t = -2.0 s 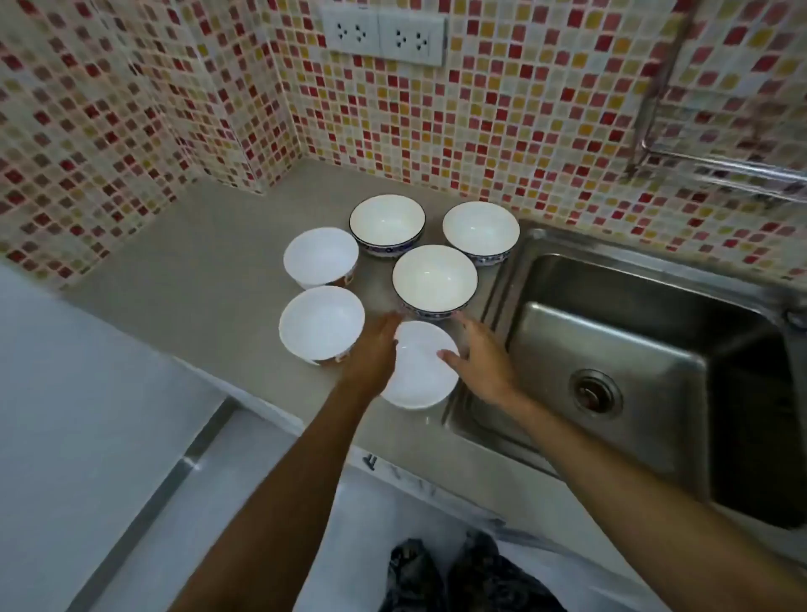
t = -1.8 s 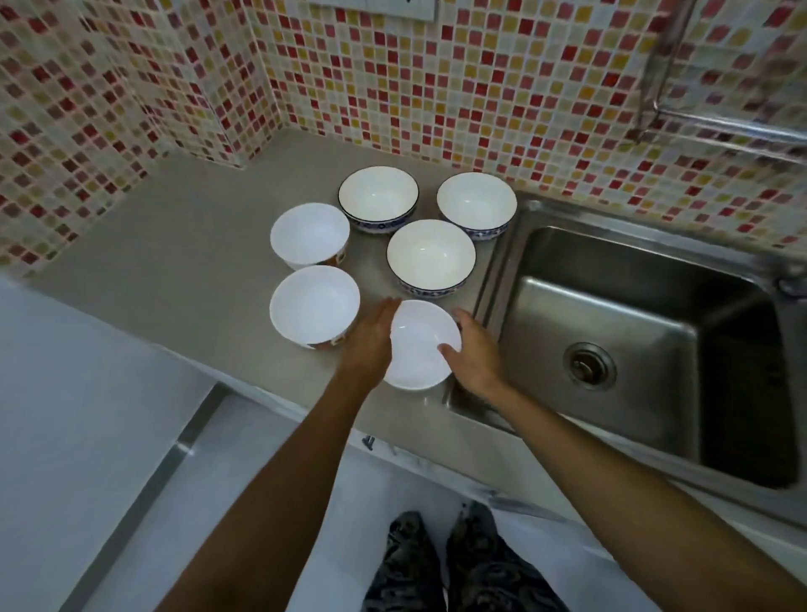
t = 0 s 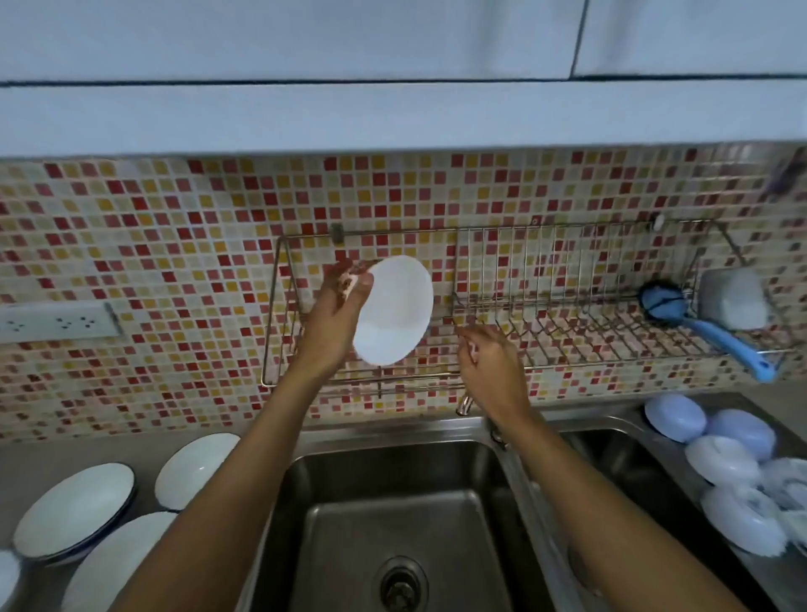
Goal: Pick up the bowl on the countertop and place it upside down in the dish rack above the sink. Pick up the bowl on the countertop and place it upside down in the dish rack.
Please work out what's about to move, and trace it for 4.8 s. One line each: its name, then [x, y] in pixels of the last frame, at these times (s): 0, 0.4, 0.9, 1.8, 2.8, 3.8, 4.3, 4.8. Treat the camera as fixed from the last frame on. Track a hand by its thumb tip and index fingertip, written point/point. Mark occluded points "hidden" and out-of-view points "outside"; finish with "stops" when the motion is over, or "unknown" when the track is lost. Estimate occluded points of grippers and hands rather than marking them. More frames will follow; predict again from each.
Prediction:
white bowl with cartoon print: [390, 310] [407, 328] [416, 334] [416, 336] [431, 327] stops
white bowl with cartoon print: [6, 578] [6, 578] [6, 578] [6, 578] [6, 578] outside outside [194, 548]
left hand: [365, 274]/[354, 255] [427, 354]/[418, 292] [426, 363]/[434, 305] [418, 347]/[415, 325] [280, 513]/[254, 470] outside outside [178, 504]/[202, 492]
right hand: [462, 342]/[460, 331] [464, 341]/[481, 327] [464, 342]/[479, 325] [465, 347]/[474, 345] [337, 524]/[350, 475] outside outside/[88, 602] [279, 536]/[284, 510]

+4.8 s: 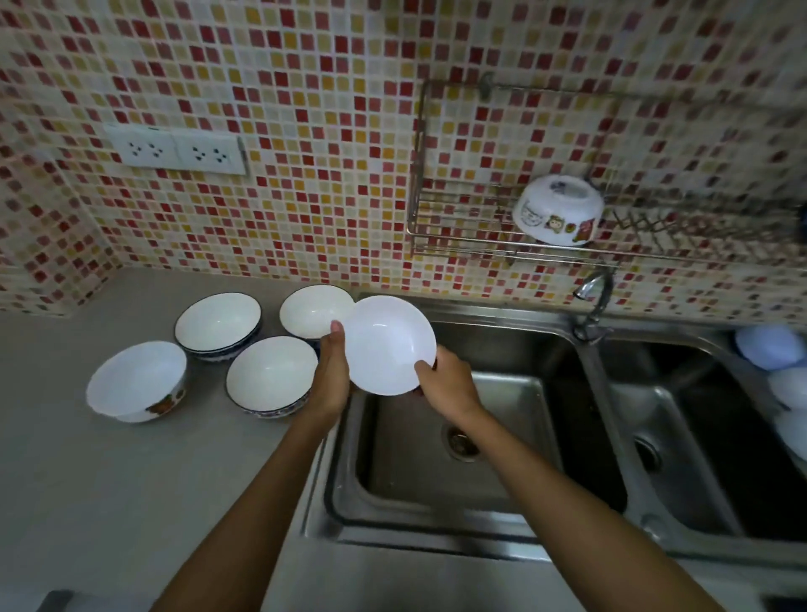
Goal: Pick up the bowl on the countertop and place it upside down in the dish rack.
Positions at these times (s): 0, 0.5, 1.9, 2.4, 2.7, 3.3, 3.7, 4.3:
white bowl with cartoon print: [387, 344] [498, 259] [477, 215] [475, 210] [459, 206] stops
left hand: [345, 318]/[353, 317] [463, 229]/[471, 228] [510, 229]/[514, 203] [540, 222]/[516, 193] [534, 220]/[505, 194] [530, 226]/[504, 189] [522, 236]/[495, 202] [527, 238]/[493, 200]
right hand: [418, 363]/[414, 347] [593, 259]/[578, 252] [564, 237]/[567, 230] [561, 236]/[570, 222] [556, 238]/[576, 212] [550, 242]/[576, 211] [550, 242]/[578, 211] [556, 244]/[584, 212]

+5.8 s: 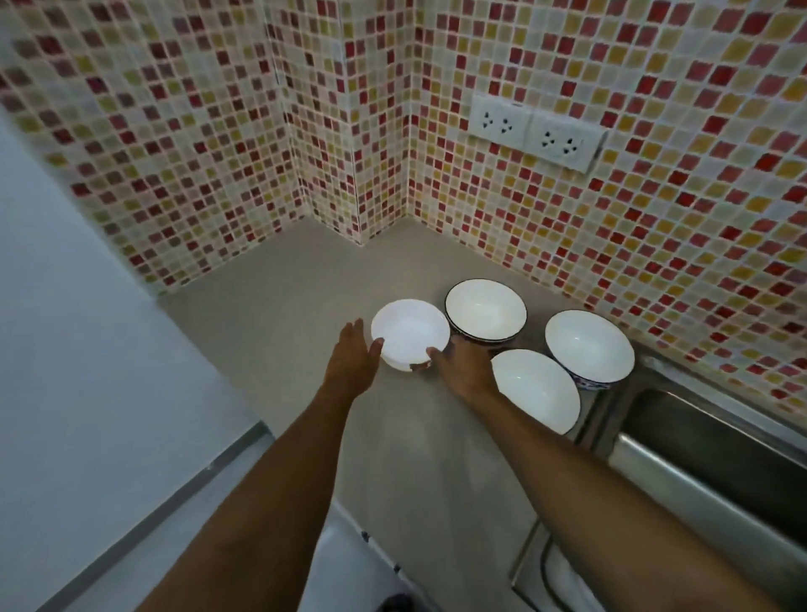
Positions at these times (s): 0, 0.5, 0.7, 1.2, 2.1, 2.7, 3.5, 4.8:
white bowl with cartoon print: [410, 333] [407, 339] [431, 332] [639, 365] outside outside outside outside
left hand: [381, 338]/[357, 320] [381, 340]/[373, 333] [405, 306]/[400, 318] [621, 325]/[631, 329] outside outside outside [505, 381]/[497, 356]
right hand: [425, 350]/[442, 345] [433, 361]/[432, 348] [460, 356]/[459, 343] [703, 406]/[696, 390] outside outside outside [592, 414]/[618, 403]

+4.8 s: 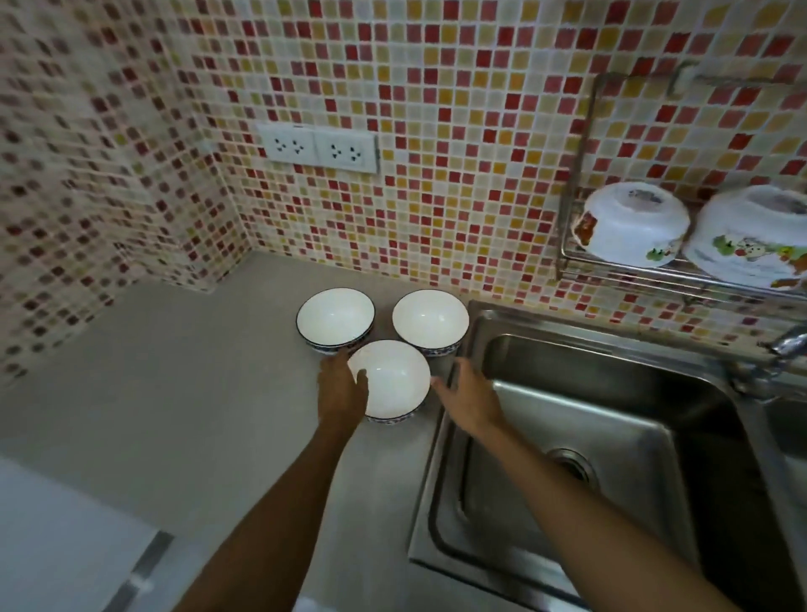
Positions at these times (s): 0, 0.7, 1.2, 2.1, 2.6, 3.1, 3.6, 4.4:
blue floral bowl with dark rim: [390, 380] [395, 384] [471, 341] [729, 167] [721, 169] [656, 204] [641, 220] [625, 223]
left hand: [361, 377]/[350, 357] [355, 391]/[359, 378] [418, 307]/[437, 309] [730, 96]/[691, 91] [745, 221]/[764, 137] [671, 260]/[698, 189] [658, 269]/[676, 191] [674, 226]/[648, 185]
right hand: [431, 378]/[455, 360] [423, 404]/[426, 397] [506, 373]/[501, 356] [789, 237]/outside [756, 255]/outside [758, 258]/outside [763, 260]/outside [749, 260]/outside

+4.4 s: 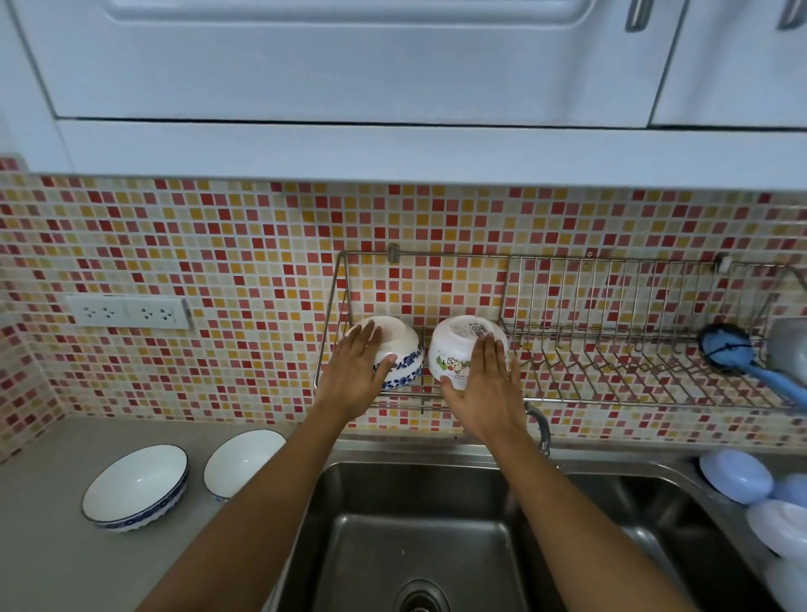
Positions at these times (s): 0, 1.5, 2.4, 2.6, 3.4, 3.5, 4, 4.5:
blue floral bowl with dark rim: [242, 463] [257, 470] [317, 498] [349, 468] [453, 318] [470, 310] [476, 326] [470, 352]
left hand: [391, 355]/[377, 325] [218, 493]/[225, 475] [265, 463]/[290, 463] [293, 440]/[318, 449] [461, 304]/[412, 264] [490, 313]/[439, 256] [496, 366]/[487, 301] [487, 387]/[487, 322]
right hand: [443, 373]/[483, 336] [271, 490]/[292, 480] [343, 529]/[347, 504] [376, 490]/[383, 468] [527, 356]/[528, 352] [523, 366]/[534, 353] [514, 370]/[538, 345] [517, 377]/[538, 356]

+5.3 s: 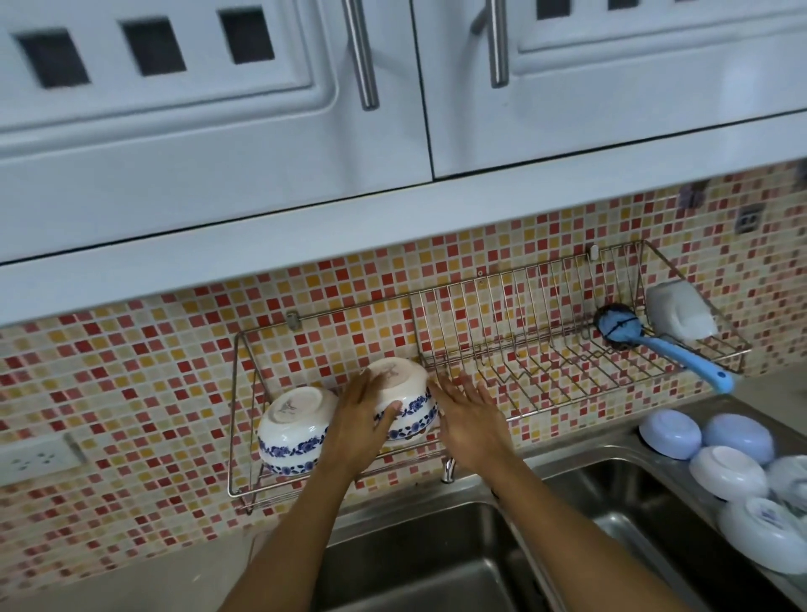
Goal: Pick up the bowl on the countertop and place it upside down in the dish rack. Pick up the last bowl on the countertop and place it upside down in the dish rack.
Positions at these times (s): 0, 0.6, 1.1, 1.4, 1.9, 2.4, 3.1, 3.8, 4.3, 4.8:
blue floral bowl with dark rim: outside outside outside outside outside outside outside outside [237, 558] [267, 410]
left hand: [397, 402]/[382, 369] [374, 444]/[361, 407] [288, 594]/[267, 537] outside/[113, 611] outside outside outside outside [155, 551]/[194, 521] [209, 392]/[204, 382]
right hand: [440, 410]/[429, 370] [444, 431]/[448, 402] [354, 549]/[376, 493] outside outside outside outside outside [287, 518]/[279, 520] [386, 419]/[402, 379]

